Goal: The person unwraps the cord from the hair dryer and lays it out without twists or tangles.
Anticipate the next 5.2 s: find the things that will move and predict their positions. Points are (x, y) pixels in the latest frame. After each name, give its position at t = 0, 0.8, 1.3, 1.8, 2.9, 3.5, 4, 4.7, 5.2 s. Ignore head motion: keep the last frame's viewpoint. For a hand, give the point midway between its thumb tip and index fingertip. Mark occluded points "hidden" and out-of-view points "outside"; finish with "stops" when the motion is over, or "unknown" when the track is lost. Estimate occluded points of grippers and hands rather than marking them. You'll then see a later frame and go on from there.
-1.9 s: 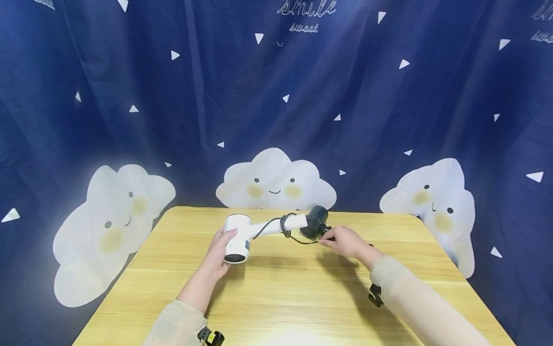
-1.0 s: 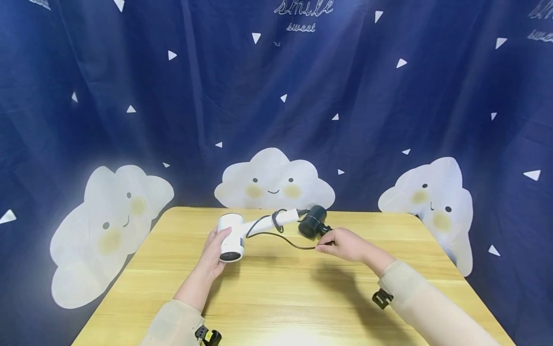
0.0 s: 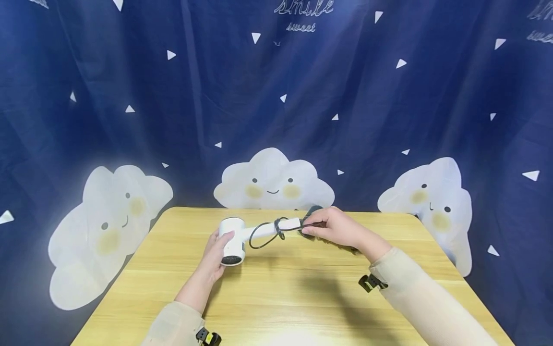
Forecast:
white hair dryer: (245, 236) (247, 240) (248, 241) (245, 241) (240, 237) (237, 236) stops
black power cord: (278, 231) (286, 227) (290, 228) (291, 227) (284, 230) (285, 229) (287, 233) (287, 246) (287, 248)
left hand: (227, 231) (230, 232) (231, 233) (228, 233) (221, 232) (218, 232) stops
right hand: (302, 233) (306, 187) (324, 177) (335, 189) (338, 241) (341, 260) (341, 269) (350, 273) (351, 276)

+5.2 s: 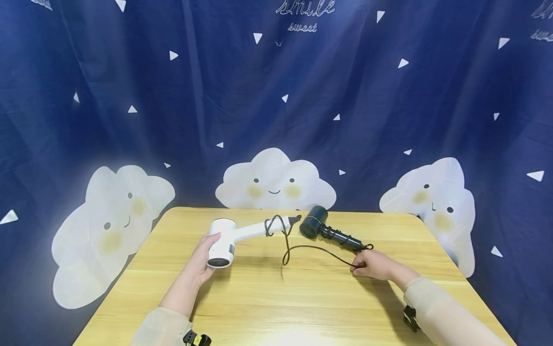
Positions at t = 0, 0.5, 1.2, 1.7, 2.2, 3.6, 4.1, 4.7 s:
black power cord: (289, 248) (289, 249) (291, 251) (291, 251) (291, 251) (297, 252) (299, 254) (305, 244)
right hand: (353, 276) (352, 273) (345, 262) (334, 256) (322, 255) (295, 249) (289, 251) (295, 244)

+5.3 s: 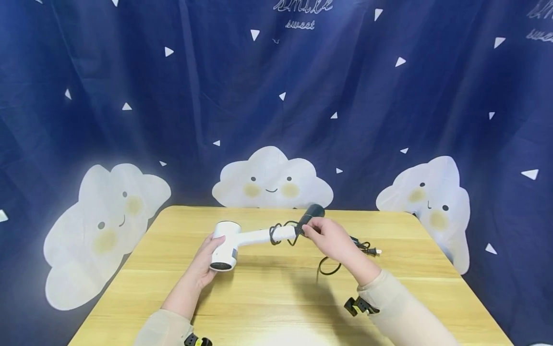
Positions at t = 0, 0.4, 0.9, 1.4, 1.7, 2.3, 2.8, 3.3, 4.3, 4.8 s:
black power cord: (305, 235) (307, 229) (309, 231) (306, 235) (301, 241) (293, 258) (288, 254) (293, 230) (301, 206) (303, 210)
right hand: (306, 234) (312, 228) (311, 231) (306, 238) (300, 244) (292, 264) (287, 262) (294, 239) (306, 212) (308, 219)

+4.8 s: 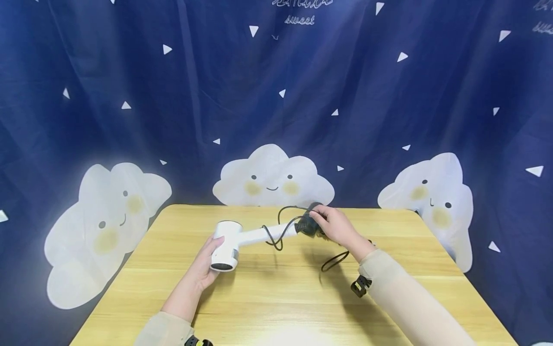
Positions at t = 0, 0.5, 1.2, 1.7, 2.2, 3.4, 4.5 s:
black power cord: (303, 209) (304, 223) (301, 234) (299, 244) (302, 242) (309, 238) (304, 241)
right hand: (309, 217) (307, 229) (304, 241) (301, 250) (303, 247) (314, 249) (302, 244)

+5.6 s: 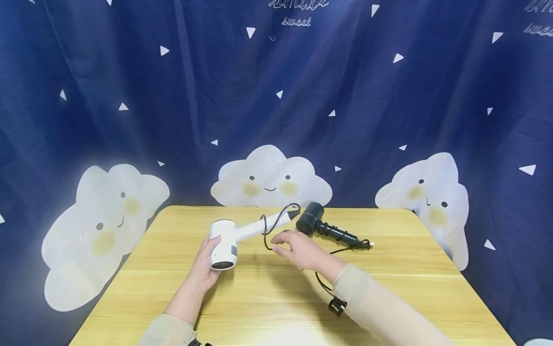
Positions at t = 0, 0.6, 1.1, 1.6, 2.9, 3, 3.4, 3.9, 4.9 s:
black power cord: (281, 248) (278, 248) (277, 241) (280, 223) (290, 208) (291, 210) (288, 222) (285, 241) (280, 236)
right hand: (270, 246) (268, 252) (272, 246) (279, 227) (292, 209) (292, 212) (289, 225) (284, 246) (281, 240)

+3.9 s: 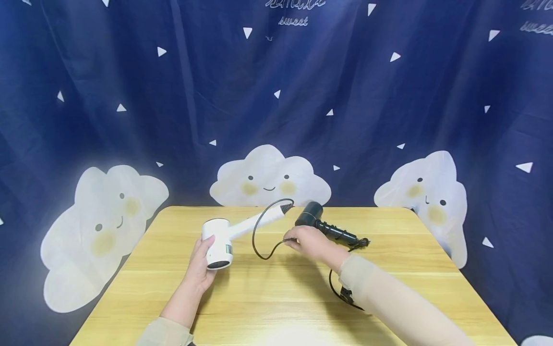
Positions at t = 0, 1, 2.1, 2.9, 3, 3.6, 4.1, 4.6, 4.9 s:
black power cord: (284, 240) (279, 235) (306, 189) (306, 208) (306, 211) (306, 229) (307, 239) (309, 245) (310, 244)
left hand: (209, 233) (206, 234) (205, 235) (203, 234) (203, 234) (200, 235) stops
right hand: (283, 245) (279, 239) (304, 192) (309, 211) (309, 215) (307, 233) (307, 243) (310, 252) (311, 253)

